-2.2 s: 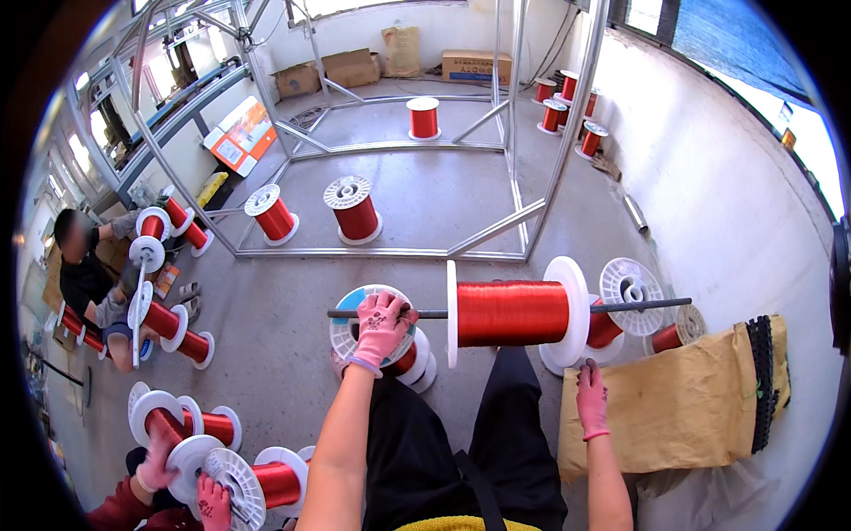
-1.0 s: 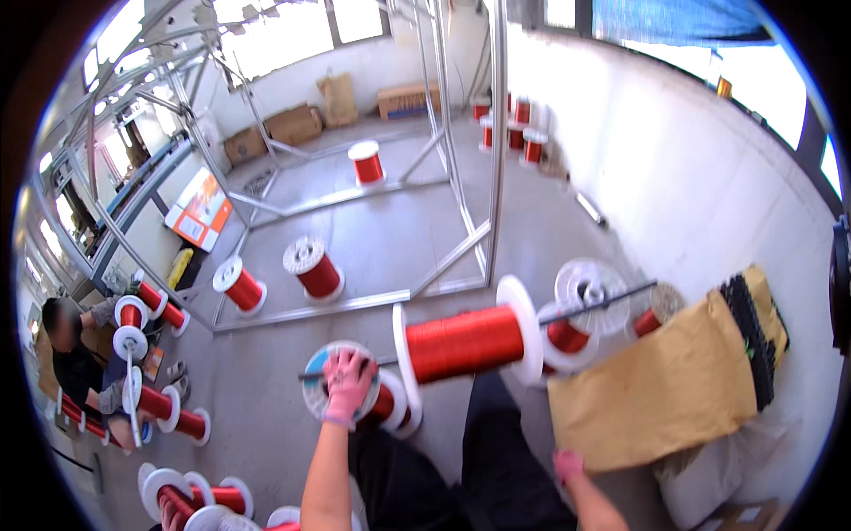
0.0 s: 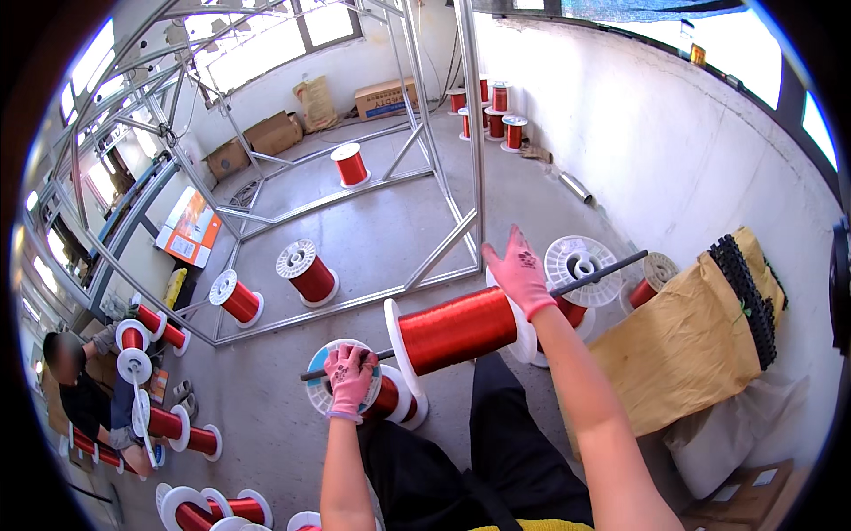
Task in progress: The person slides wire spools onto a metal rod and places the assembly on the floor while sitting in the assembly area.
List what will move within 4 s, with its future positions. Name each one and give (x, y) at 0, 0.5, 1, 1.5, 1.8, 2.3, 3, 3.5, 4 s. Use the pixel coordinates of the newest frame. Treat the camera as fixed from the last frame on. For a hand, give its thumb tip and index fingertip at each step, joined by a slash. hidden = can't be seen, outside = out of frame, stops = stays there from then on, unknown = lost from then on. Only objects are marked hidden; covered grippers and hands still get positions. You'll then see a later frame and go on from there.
large white spool of red wire: (457, 331) (454, 331) (463, 329) (456, 332) (453, 333) (504, 308) (469, 325) (455, 334) (459, 329)
left hand: (371, 360)/(366, 354) (366, 365)/(361, 359) (372, 364)/(366, 354) (372, 361)/(366, 353) (370, 363)/(367, 350) (398, 350)/(384, 342) (386, 360)/(372, 353) (376, 366)/(367, 355) (380, 364)/(372, 347)
right hand: (493, 245)/(513, 227) (517, 336)/(527, 322) (563, 375)/(563, 365) (520, 272)/(535, 254) (495, 277)/(504, 270) (560, 403)/(561, 395) (568, 324)/(565, 313) (488, 268)/(503, 268) (554, 409)/(554, 402)

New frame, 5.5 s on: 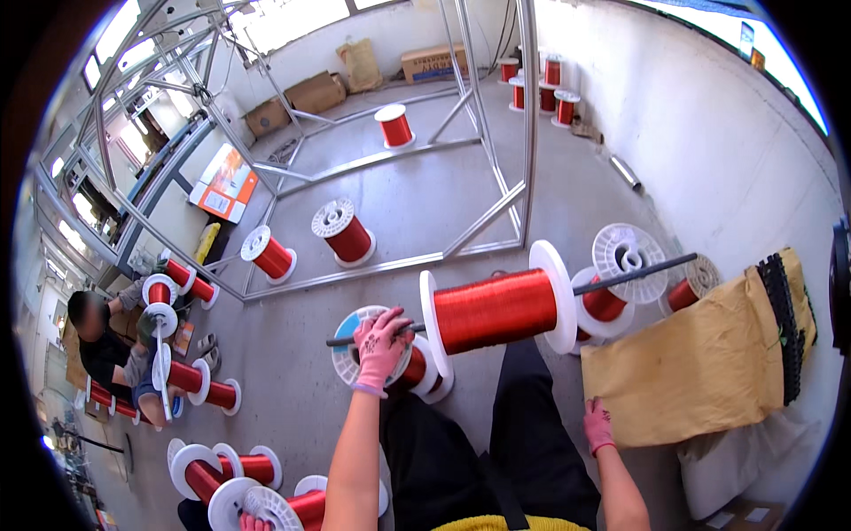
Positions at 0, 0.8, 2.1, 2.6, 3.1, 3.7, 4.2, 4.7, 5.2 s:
right hand: (587, 415)/(590, 410) (544, 228)/(563, 225) (579, 260)/(586, 248) (540, 249)/(550, 251) (592, 416)/(593, 409) (608, 321)/(616, 307) (538, 248)/(547, 252) (583, 425)/(587, 428) (589, 405)/(596, 408)

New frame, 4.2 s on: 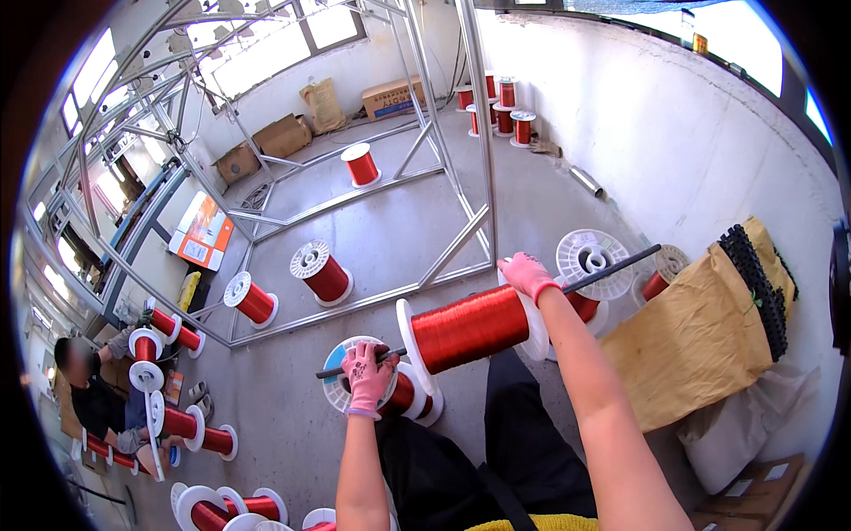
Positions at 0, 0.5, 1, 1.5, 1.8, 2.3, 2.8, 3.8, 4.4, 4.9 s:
large white spool of red wire: (471, 328) (470, 330) (472, 329) (477, 325) (475, 327) (478, 327) (478, 326) (491, 320) (488, 323) (467, 328)
left hand: (390, 361)/(384, 349) (394, 362)/(383, 352) (396, 361)/(385, 352) (398, 358)/(387, 350) (400, 358)/(388, 350) (396, 360)/(382, 351) (397, 361)/(385, 352) (412, 358)/(398, 347) (398, 359)/(386, 351) (392, 362)/(381, 354)
right hand: (499, 264)/(509, 267) (576, 426)/(580, 427) (576, 405)/(584, 406) (517, 241)/(532, 236) (504, 260)/(514, 261) (580, 421)/(584, 422) (581, 408)/(586, 402) (573, 410)/(573, 402) (577, 424)/(577, 416) (551, 254)/(550, 249)

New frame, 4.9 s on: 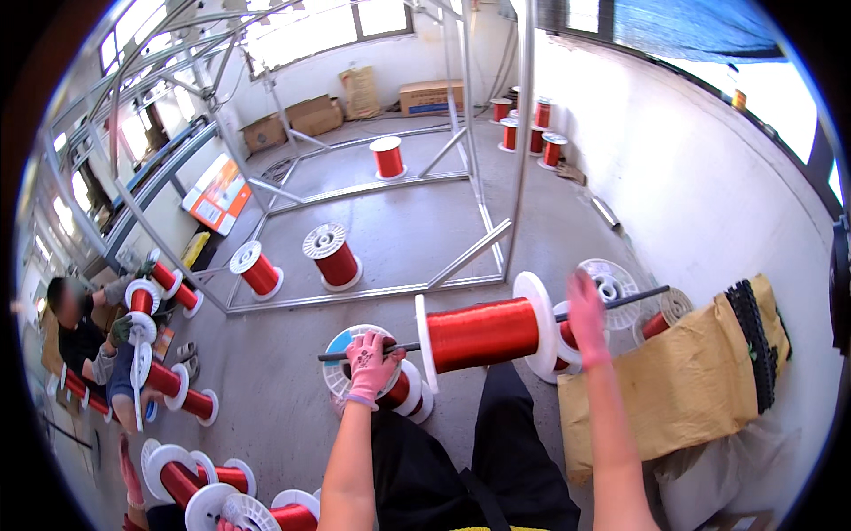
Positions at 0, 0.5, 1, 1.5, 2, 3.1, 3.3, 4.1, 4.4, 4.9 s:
right hand: (577, 277)/(576, 272) (559, 442)/(561, 440) (569, 430)/(574, 426) (557, 276)/(565, 266) (557, 411)/(565, 397) (526, 281)/(542, 279) (555, 442)/(558, 432) (587, 389)/(586, 387) (533, 250)/(554, 246) (558, 460)/(562, 454)

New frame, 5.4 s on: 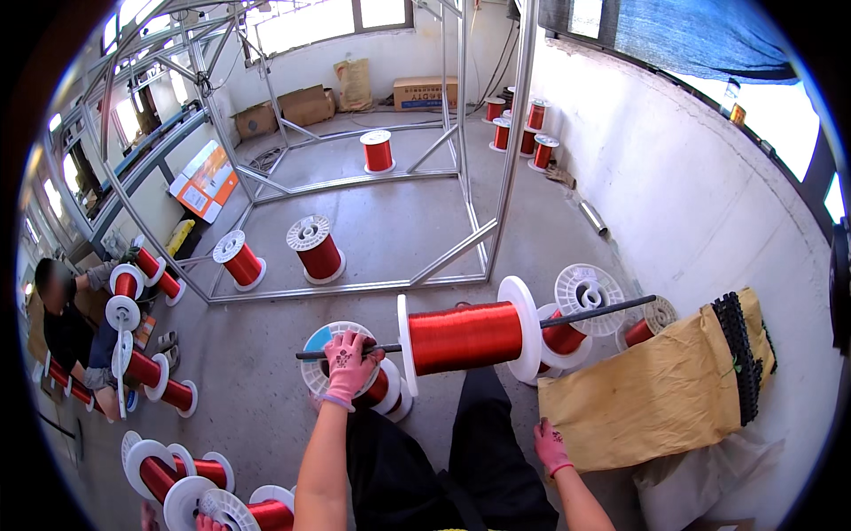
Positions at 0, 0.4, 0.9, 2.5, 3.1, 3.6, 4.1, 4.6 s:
right hand: (534, 430)/(541, 420) (522, 257)/(544, 246) (530, 437)/(534, 425) (533, 453)/(538, 445) (524, 431)/(529, 427) (515, 254)/(531, 254) (528, 443)/(530, 435) (536, 430)/(542, 434)

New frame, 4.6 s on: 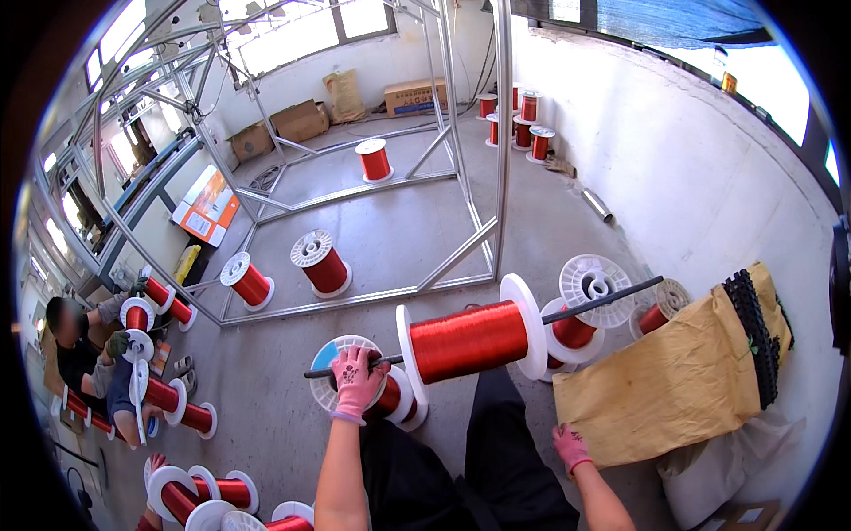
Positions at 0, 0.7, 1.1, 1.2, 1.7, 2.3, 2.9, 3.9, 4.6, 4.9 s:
right hand: (554, 429)/(561, 432) (513, 262)/(528, 265) (522, 333)/(530, 324) (542, 417)/(545, 408) (558, 435)/(567, 441) (511, 262)/(531, 256) (538, 404)/(543, 395) (542, 269)/(551, 265) (554, 454)/(556, 453) (554, 439)/(561, 444)

